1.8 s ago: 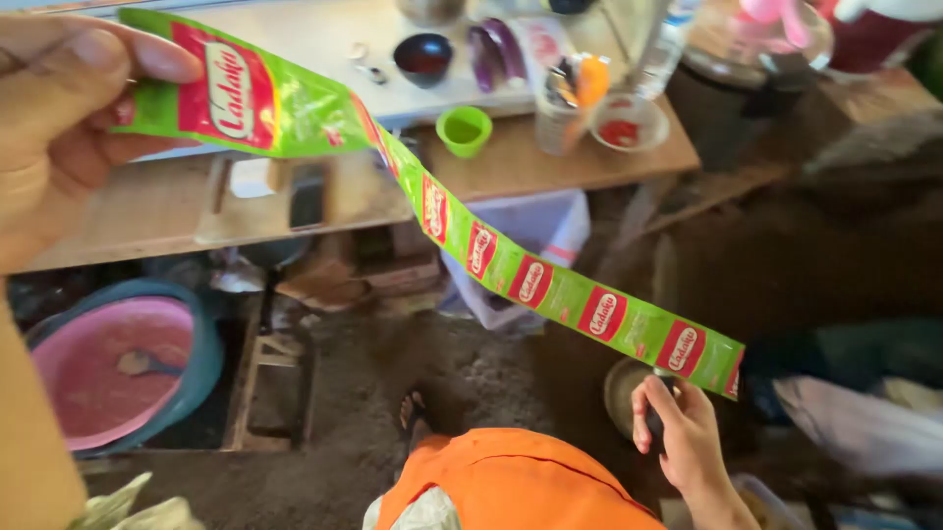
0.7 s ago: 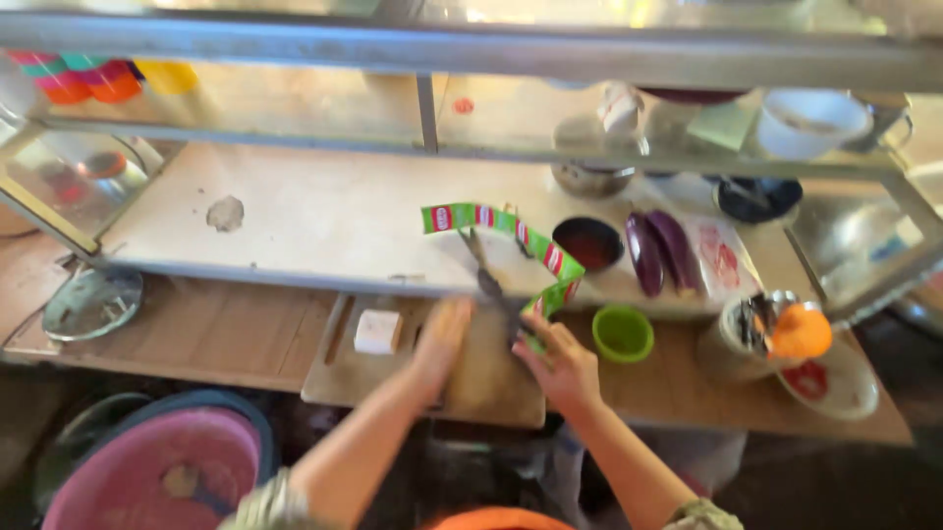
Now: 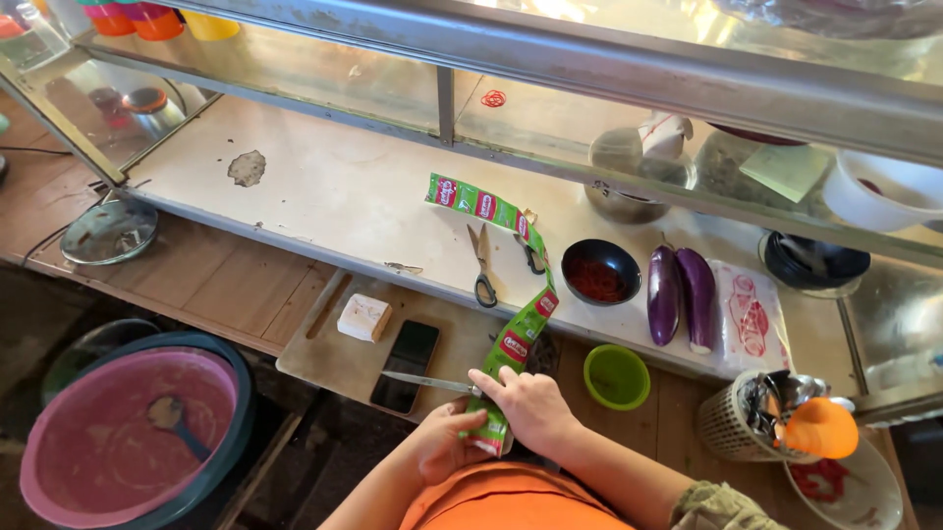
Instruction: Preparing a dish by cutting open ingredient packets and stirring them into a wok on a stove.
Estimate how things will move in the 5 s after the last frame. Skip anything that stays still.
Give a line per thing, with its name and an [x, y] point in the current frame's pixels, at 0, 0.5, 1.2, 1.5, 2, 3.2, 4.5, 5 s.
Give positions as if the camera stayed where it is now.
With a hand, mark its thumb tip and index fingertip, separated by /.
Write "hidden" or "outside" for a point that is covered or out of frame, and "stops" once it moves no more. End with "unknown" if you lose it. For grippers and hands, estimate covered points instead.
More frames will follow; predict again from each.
strip of green seasoning sachets: [536, 253] [512, 256] [486, 274] [496, 273] [510, 292] [503, 285] [462, 256] [462, 256]
single green seasoning sachet: hidden hidden hidden hidden hidden hidden [427, 344] [452, 370]
black-handled kitchen knife: [439, 384] [510, 346] [485, 315] [479, 332] [475, 363] [475, 346] [510, 302] [479, 347]
left hand: [481, 411]/[492, 405] [446, 402]/[458, 354] [440, 361]/[453, 361] [455, 366]/[465, 364] [461, 386]/[468, 385] [466, 372]/[468, 370] [413, 330]/[432, 336] [437, 336]/[451, 351]
right hand: [504, 400]/[476, 370] [516, 405]/[508, 392] [504, 349]/[488, 342] [500, 363]/[493, 366] [500, 382]/[501, 412] [496, 369]/[495, 388] [524, 312]/[518, 292] [501, 356]/[473, 336]

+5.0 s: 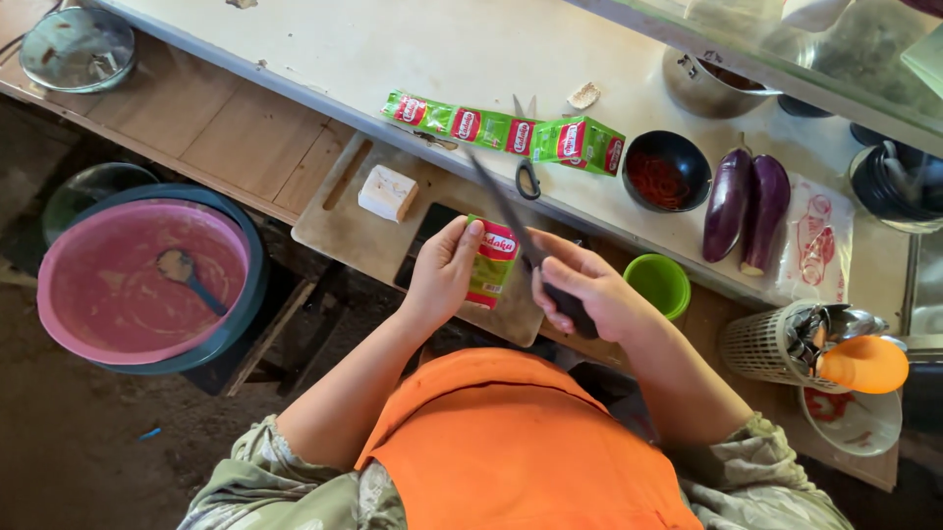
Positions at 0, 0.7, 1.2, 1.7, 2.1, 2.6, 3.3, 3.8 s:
single green seasoning sachet: [491, 264] [504, 279] [499, 289] [501, 279] [494, 261] [494, 273] [495, 291] [538, 294]
black-handled kitchen knife: [528, 243] [496, 260] [494, 261] [489, 259] [499, 261] [516, 274] [641, 386] [693, 357]
left hand: [479, 224]/[491, 242] [501, 272]/[504, 267] [497, 275]/[492, 285] [487, 278]/[484, 277] [476, 269]/[476, 267] [489, 283]/[498, 278] [487, 278]/[498, 279] [522, 276]/[539, 273]
right hand: [553, 256]/[521, 229] [530, 287]/[505, 257] [522, 294]/[500, 259] [509, 296]/[495, 261] [521, 299]/[505, 259] [530, 303]/[515, 270] [647, 414]/[668, 379] [693, 394]/[750, 366]

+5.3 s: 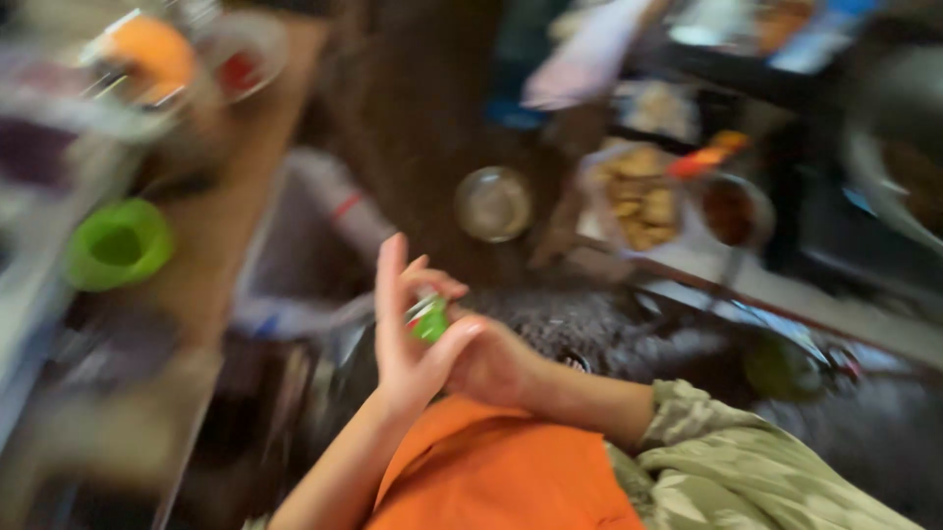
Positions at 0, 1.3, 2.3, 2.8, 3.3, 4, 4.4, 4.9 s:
single green seasoning sachet: [429, 318] [929, 159] [906, 189] [917, 187] [925, 182] [928, 190] [892, 141] [570, 216]
left hand: [477, 324]/[393, 243] [663, 291]/[630, 244] [668, 290]/[641, 243] [666, 291]/[642, 245] [672, 291]/[648, 245] [687, 289]/[662, 243] [678, 282]/[659, 250] [573, 235]/[578, 232]
right hand: [462, 317]/[422, 310] outside [924, 182]/[926, 187] [934, 185]/[936, 190] [939, 183]/[941, 192] [939, 188]/[939, 195] [917, 156]/[906, 151] [603, 223]/[591, 223]

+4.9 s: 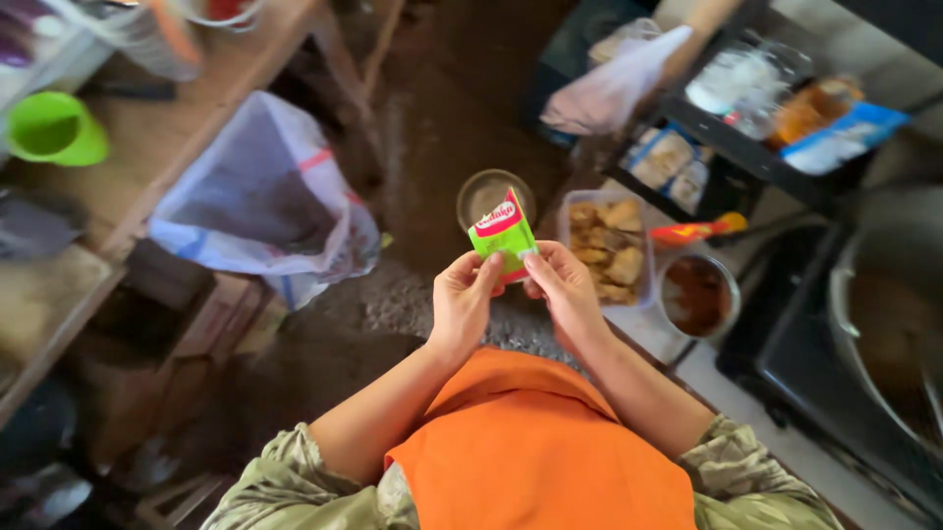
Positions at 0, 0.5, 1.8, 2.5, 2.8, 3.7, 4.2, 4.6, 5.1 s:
single green seasoning sachet: [502, 238] [384, 242] hidden hidden hidden hidden hidden hidden hidden
red sauce pouch: [684, 233] [684, 233] [684, 233] [684, 233] [684, 233] [660, 232] [733, 208] [746, 234] [783, 271]
left hand: [496, 258]/[506, 257] [377, 256]/[389, 264] [637, 314]/[630, 256] [654, 307]/[661, 254] [637, 295]/[643, 248] [645, 240]/[645, 219] [711, 194]/[709, 190] [729, 210]/[722, 211] [761, 238]/[750, 246]
right hand: [533, 257]/[524, 253] [439, 248]/[433, 255] outside outside [934, 451]/[938, 434] outside [920, 436]/[934, 421] outside outside

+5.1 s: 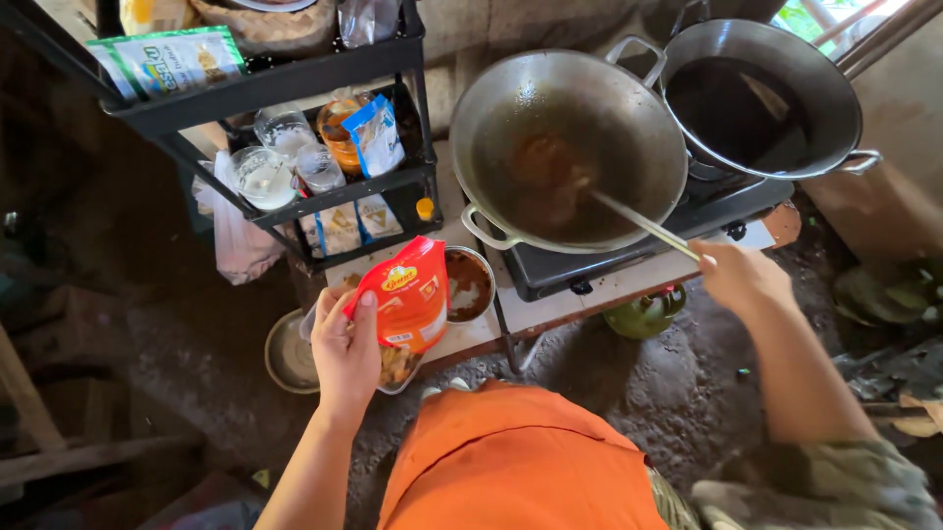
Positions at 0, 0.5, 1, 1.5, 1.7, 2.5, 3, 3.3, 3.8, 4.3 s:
long metal spatula: [641, 221] [642, 217] [637, 219] [616, 216] [645, 205] [574, 199] [604, 184] [664, 172] [610, 154] [647, 194]
red sauce pouch: [407, 297] [398, 320] [405, 313] [425, 296] [402, 297] [390, 253] [390, 251] [454, 250] [502, 260] [516, 220]
left hand: [369, 296]/[376, 300] [357, 320]/[367, 319] [362, 322]/[369, 319] [378, 303]/[386, 299] [363, 303]/[370, 301] [352, 256]/[361, 252] [352, 262]/[355, 260] [406, 269]/[410, 265] [460, 280]/[462, 275] [477, 225]/[482, 220]
right hand: [701, 262]/[690, 243] [694, 259]/[682, 243] [698, 258]/[685, 241] [678, 255]/[665, 238] [692, 250]/[680, 230] [608, 255]/[604, 237] [648, 231]/[640, 213] [732, 203]/[713, 189] [672, 186]/[655, 169] [686, 224]/[676, 195]

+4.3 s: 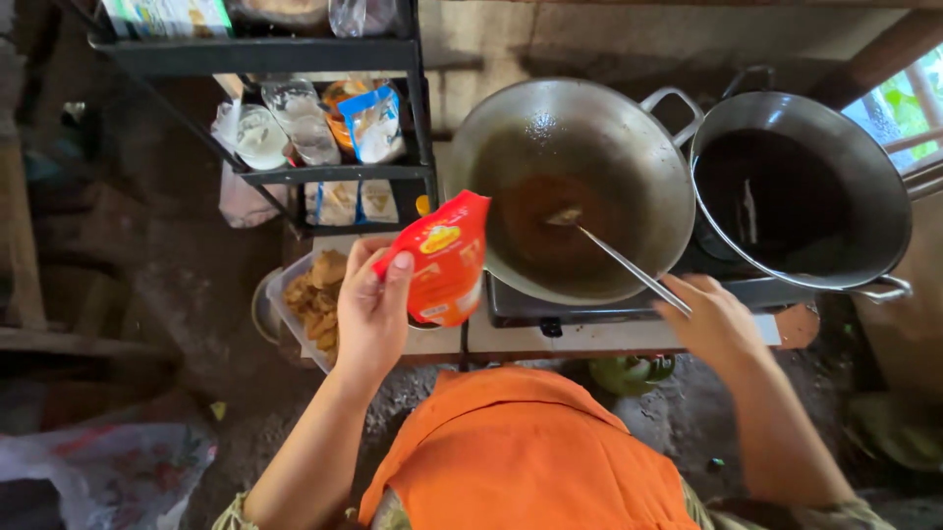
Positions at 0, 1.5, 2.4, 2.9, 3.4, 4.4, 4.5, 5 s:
long metal spatula: [626, 265] [663, 288] [663, 288] [663, 288] [633, 298] [613, 270] [632, 289] [637, 291]
red sauce pouch: [442, 262] [495, 192] [528, 183] stops
left hand: [405, 256]/[417, 251] [471, 181]/[455, 184] [530, 158]/[507, 160] stops
right hand: [657, 308]/[658, 274] [515, 357]/[500, 343] [546, 391]/[535, 376] [672, 327]/[693, 286] [695, 370]/[671, 323] [663, 320]/[650, 293] [694, 342]/[674, 313] [700, 345]/[681, 317]

